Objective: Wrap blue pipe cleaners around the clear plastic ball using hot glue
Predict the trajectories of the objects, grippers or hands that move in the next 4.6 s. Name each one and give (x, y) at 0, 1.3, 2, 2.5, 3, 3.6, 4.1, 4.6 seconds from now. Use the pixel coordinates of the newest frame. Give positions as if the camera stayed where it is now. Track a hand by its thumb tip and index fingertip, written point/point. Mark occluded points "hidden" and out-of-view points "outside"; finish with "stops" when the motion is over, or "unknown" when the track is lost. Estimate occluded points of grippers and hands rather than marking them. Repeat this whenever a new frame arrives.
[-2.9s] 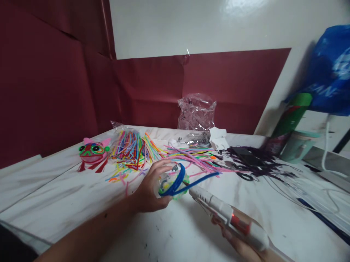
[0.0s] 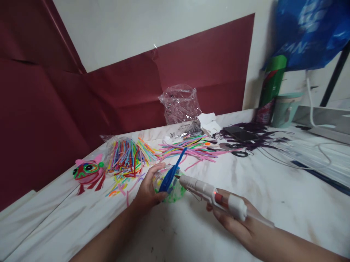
clear plastic ball with green trim: (170, 183) (169, 184) (169, 185) (170, 182) (170, 183) (170, 184) (167, 180) (162, 182)
blue pipe cleaner: (171, 175) (171, 175) (171, 176) (170, 175) (170, 175) (170, 175) (164, 171) (162, 174)
white hot glue gun: hidden (216, 199) (218, 198) (214, 208) (215, 207) (215, 202) (226, 182) (250, 179)
left hand: (167, 197)/(164, 168) (167, 195)/(165, 167) (167, 197)/(165, 168) (167, 194)/(164, 167) (168, 194)/(164, 167) (167, 195)/(164, 167) (162, 188)/(159, 164) (161, 190)/(159, 166)

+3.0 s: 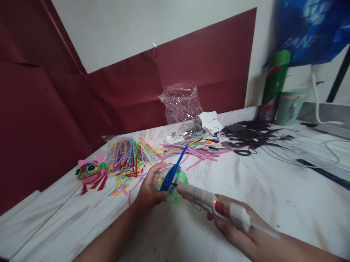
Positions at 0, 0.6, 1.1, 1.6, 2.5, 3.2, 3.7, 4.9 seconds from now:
clear plastic ball with green trim: (171, 183) (171, 184) (168, 180) (163, 181) (171, 189) (171, 189) stops
blue pipe cleaner: (171, 175) (172, 175) (165, 170) (163, 174) (178, 188) stops
white hot glue gun: (217, 207) (217, 202) (228, 182) (253, 179) (259, 186) stops
left hand: (169, 194)/(165, 166) (168, 195)/(166, 167) (163, 188)/(160, 164) (162, 190)/(160, 165) (173, 202)/(173, 175) (175, 201)/(173, 177) (176, 200)/(174, 177) (178, 200)/(173, 179)
right hand: (219, 217)/(214, 222) (218, 215)/(215, 222) (226, 193)/(226, 199) (269, 186)/(259, 181) (180, 191)/(187, 193) (178, 193)/(183, 194) (179, 189)/(189, 193) (179, 191)/(188, 194)

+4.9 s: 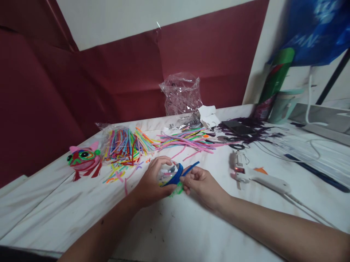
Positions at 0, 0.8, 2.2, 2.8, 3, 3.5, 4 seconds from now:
blue pipe cleaner: (177, 177) (176, 177) (170, 180) (172, 178) (172, 176) (173, 177) (175, 177)
left hand: (176, 186)/(172, 167) (173, 185)/(172, 163) (161, 163)/(160, 169) (173, 188)/(169, 161) stops

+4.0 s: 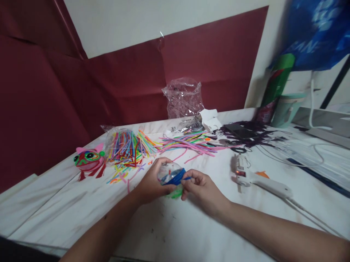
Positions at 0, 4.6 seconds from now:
clear plastic ball with green trim: (171, 180) (164, 172)
blue pipe cleaner: (177, 178) (157, 164)
left hand: (177, 187)/(171, 163) (160, 170)/(161, 157)

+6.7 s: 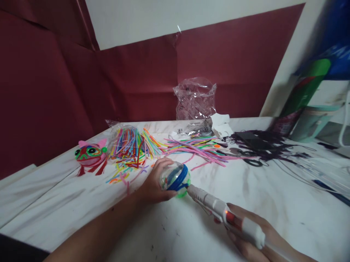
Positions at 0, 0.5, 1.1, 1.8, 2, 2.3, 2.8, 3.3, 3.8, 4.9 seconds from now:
white hot glue gun: hidden hidden (228, 211) (231, 204) (229, 210) (231, 207) (232, 203) (232, 200) (229, 209) (232, 199)

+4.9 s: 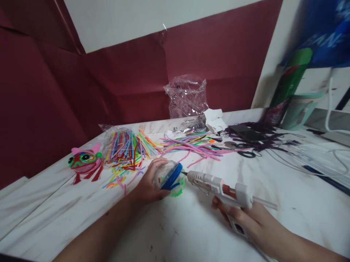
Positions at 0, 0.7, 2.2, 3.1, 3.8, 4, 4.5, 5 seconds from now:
white hot glue gun: (225, 193) (225, 191) (225, 190) (226, 191) (227, 188) (226, 190) (231, 192) (236, 183)
left hand: (171, 195)/(169, 164) (170, 195)/(169, 164) (171, 196)/(170, 164) (170, 196)/(169, 164) (170, 197)/(169, 164) (170, 196)/(169, 164) (170, 196)/(169, 164) (172, 204)/(170, 168)
right hand: (223, 201)/(214, 208) (223, 201)/(215, 208) (223, 198)/(215, 206) (224, 199)/(216, 208) (223, 197)/(220, 211) (223, 200)/(219, 213) (229, 200)/(219, 207) (241, 188)/(237, 184)

